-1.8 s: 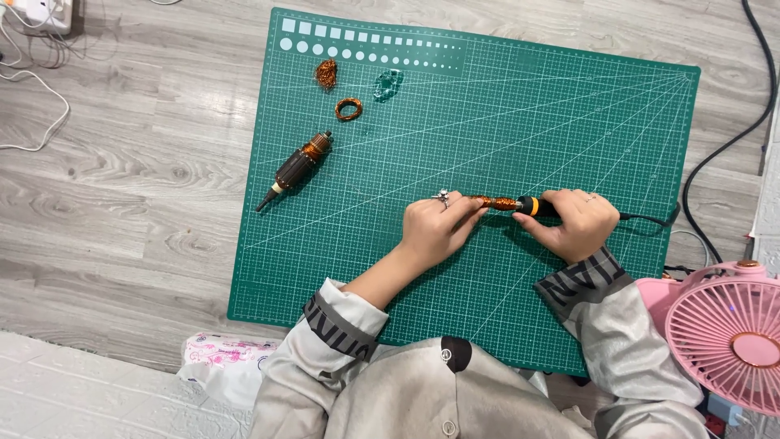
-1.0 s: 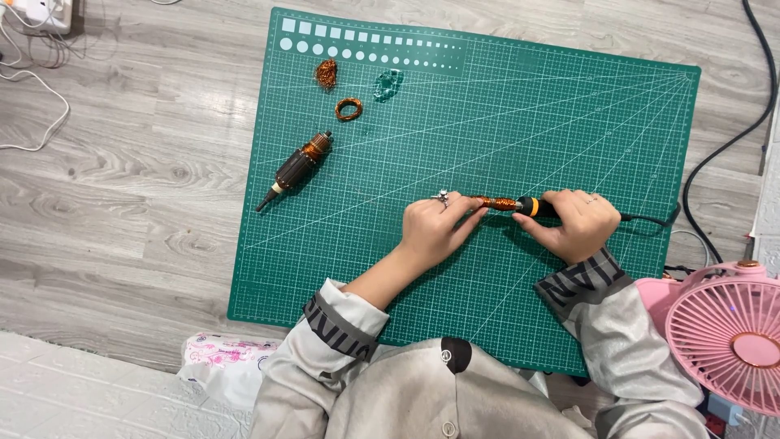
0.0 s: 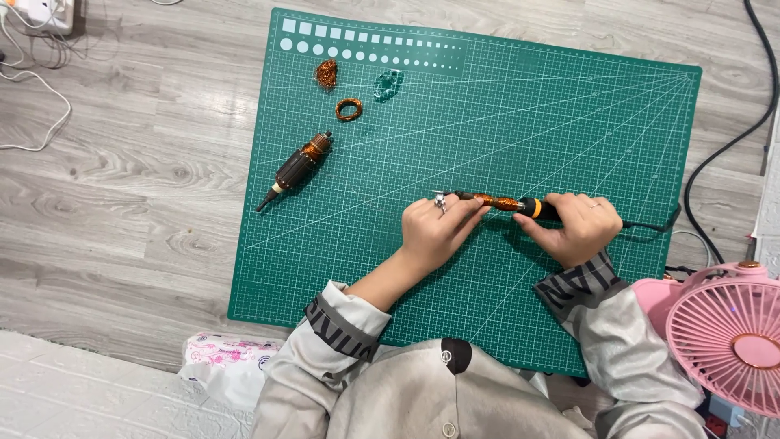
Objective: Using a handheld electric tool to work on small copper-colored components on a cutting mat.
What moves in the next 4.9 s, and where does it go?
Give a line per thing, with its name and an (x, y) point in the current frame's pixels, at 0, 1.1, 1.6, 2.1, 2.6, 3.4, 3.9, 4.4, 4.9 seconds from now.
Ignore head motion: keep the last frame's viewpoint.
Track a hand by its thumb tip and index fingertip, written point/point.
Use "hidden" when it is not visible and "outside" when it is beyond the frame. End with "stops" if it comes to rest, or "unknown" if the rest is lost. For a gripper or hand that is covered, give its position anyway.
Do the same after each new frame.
left hand: (480, 206)/(477, 204) (486, 206)/(489, 186) (482, 207)/(478, 200) (485, 217)/(488, 198) (485, 222)/(480, 219) (483, 210)/(481, 189) (481, 206)/(469, 184) (480, 208)/(465, 188) (484, 220)/(481, 196)
right hand: (512, 212)/(547, 201) (512, 213)/(542, 197) (513, 210)/(541, 194) (528, 195)/(566, 198) (523, 223)/(541, 197) (519, 207)/(526, 192) (516, 209)/(523, 194) (521, 203)/(526, 192) (533, 198)/(536, 193)

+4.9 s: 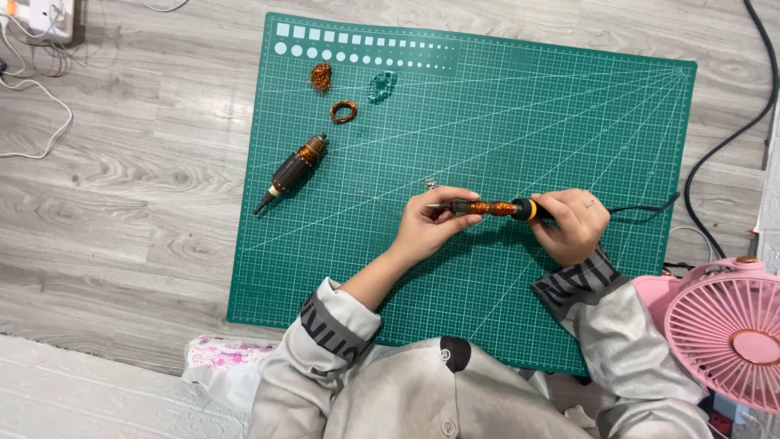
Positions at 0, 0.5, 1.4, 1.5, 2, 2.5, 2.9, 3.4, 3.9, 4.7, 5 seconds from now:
right hand: (531, 198)/(533, 194) (531, 199)/(533, 194) (526, 201)/(531, 196) (526, 200)/(531, 195) (527, 201)/(531, 194) (525, 201)/(530, 194) (526, 200)/(530, 195) (527, 199)/(530, 195) (527, 200)/(530, 194) (514, 216)/(522, 196) (510, 225)/(520, 199)

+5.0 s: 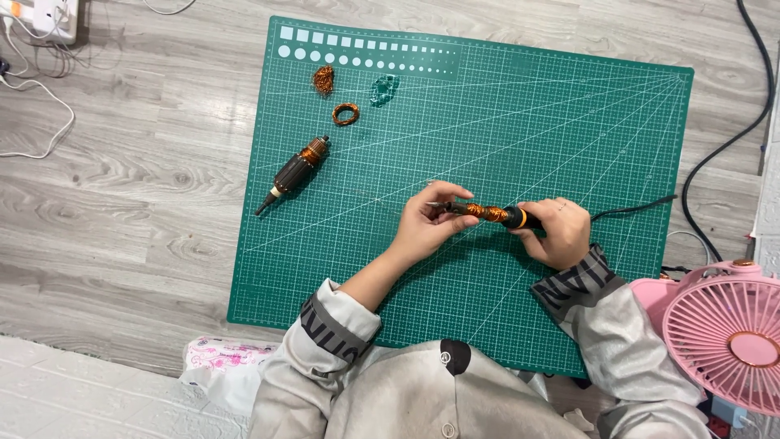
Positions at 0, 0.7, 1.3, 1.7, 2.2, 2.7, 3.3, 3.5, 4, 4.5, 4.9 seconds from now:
black and orange soldering iron wrapped with copper wire: (516, 217) (500, 241) (508, 206) (520, 193) (531, 190) (537, 196) (516, 238) (516, 226) (542, 199) (539, 215) (533, 213)
motor armature with copper windings: (295, 172) (295, 172) (295, 172) (295, 172) (301, 184) (331, 209) (336, 223) (327, 211) (327, 211) (344, 222) (358, 234)
left hand: (479, 222)/(469, 195) (440, 238)/(440, 233) (452, 198)/(447, 197) (456, 200)/(460, 189) (467, 194)/(469, 195) (463, 194)/(466, 192) (452, 235)/(446, 229) (465, 221)/(456, 224) (466, 220)/(466, 217) (471, 223)/(473, 226) (468, 227)/(470, 234)
right hand: (509, 227)/(519, 201) (495, 251)/(504, 226) (502, 217)/(522, 197) (506, 202)/(530, 187) (518, 201)/(541, 183) (520, 205)/(544, 188) (504, 250)/(531, 229) (503, 238)/(532, 221) (524, 203)/(542, 181) (519, 221)/(533, 192) (519, 214)/(524, 193)

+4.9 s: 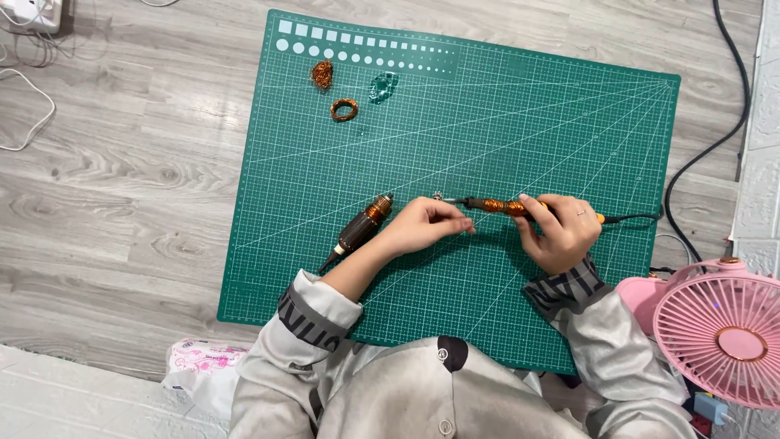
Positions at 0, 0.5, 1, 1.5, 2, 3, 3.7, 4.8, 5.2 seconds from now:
black and orange soldering iron wrapped with copper wire: (531, 211) (525, 203) (538, 215) (513, 231) (523, 208) (513, 232) (538, 216) (534, 203) (524, 208)
motor armature with copper windings: (360, 230) (350, 224) (353, 224) (353, 224) (353, 224) (353, 224) (348, 221) (345, 220) (370, 239)
left hand: (469, 225)/(471, 232) (478, 245)/(481, 244) (465, 215)/(470, 220) (454, 223)/(455, 220) (480, 238)/(482, 233) (460, 219)/(453, 215) (469, 216)/(471, 214) (464, 205)/(468, 202) (476, 219)/(481, 217)
right hand: (518, 212)/(523, 191) (511, 202)/(512, 189) (519, 220)/(527, 196) (496, 244)/(504, 226) (503, 211)/(519, 197) (494, 242)/(504, 226) (517, 220)/(529, 199) (510, 201)/(529, 187) (502, 207)/(522, 193)

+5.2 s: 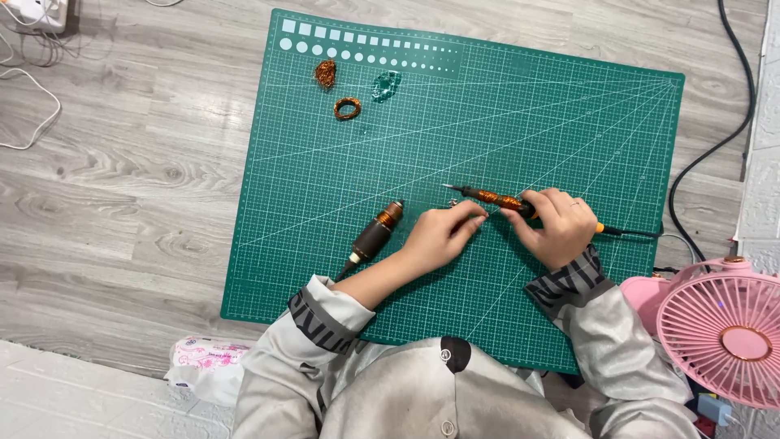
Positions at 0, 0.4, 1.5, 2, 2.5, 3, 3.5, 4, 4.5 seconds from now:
black and orange soldering iron wrapped with copper wire: (526, 209) (528, 207) (520, 239) (512, 234) (522, 210) (537, 212) (574, 201) (602, 210) (606, 223)
motor armature with copper windings: (372, 238) (373, 238) (363, 231) stops
left hand: (478, 219)/(483, 217) (478, 221)/(485, 216) (470, 242)/(464, 235) (471, 226)/(460, 222) (472, 222)/(473, 217) (475, 215)/(473, 230) (473, 220)/(460, 227) (457, 201)/(428, 223) (447, 191)/(434, 211)
right hand: (504, 207)/(524, 193) (506, 208)/(524, 192) (500, 253)/(510, 231) (489, 241)/(506, 227) (500, 211)/(522, 199) (510, 215)/(529, 197) (556, 199)/(566, 186) (589, 217)/(594, 193) (598, 233)/(602, 209)

